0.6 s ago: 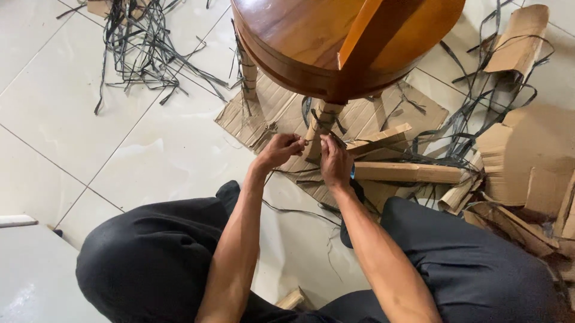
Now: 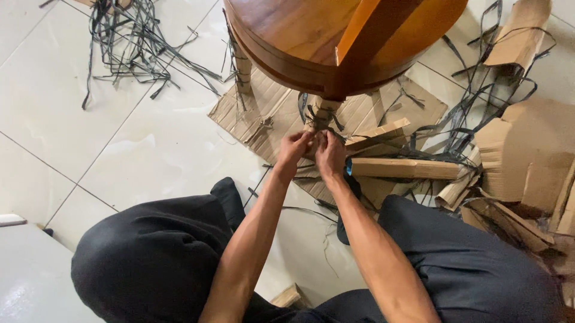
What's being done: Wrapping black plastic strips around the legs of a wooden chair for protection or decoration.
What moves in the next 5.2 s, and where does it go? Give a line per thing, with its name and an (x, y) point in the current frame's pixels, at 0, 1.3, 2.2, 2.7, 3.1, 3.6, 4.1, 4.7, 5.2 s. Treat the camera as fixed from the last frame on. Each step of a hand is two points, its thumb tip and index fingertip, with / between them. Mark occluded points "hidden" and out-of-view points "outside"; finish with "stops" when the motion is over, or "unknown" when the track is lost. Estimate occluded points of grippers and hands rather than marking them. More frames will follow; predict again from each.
black plastic strip: (316, 133) (312, 131) (304, 129) (306, 126) (315, 128) stops
left hand: (311, 131)/(310, 133) (308, 131)/(307, 130) (292, 117)/(289, 115) (288, 108)/(288, 108) (307, 126)/(304, 120) (309, 131)/(305, 133) stops
right hand: (320, 134)/(319, 137) (314, 134)/(314, 135) (311, 138)/(311, 138) (316, 138)/(313, 139) (320, 136)/(318, 138) (312, 141)/(308, 143) (301, 142)/(300, 143) (317, 135)/(312, 137) (318, 132)/(313, 135)

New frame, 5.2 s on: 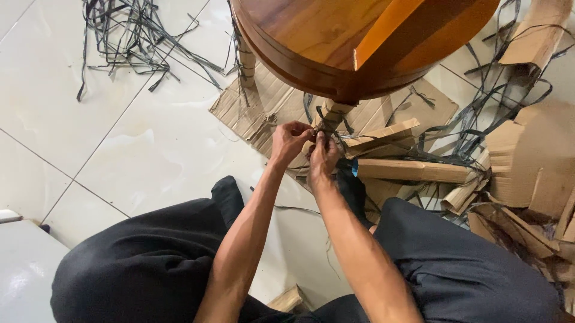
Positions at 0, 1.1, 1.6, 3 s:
black plastic strip: (319, 132) (318, 133) (329, 140) (329, 140)
left hand: (312, 134)/(311, 130) (310, 126)/(309, 122) (302, 131)/(303, 114) (246, 13)/(253, 36)
right hand: (323, 132)/(317, 135) (323, 138)/(320, 141) (280, 161)/(276, 155) (411, 99)/(455, 54)

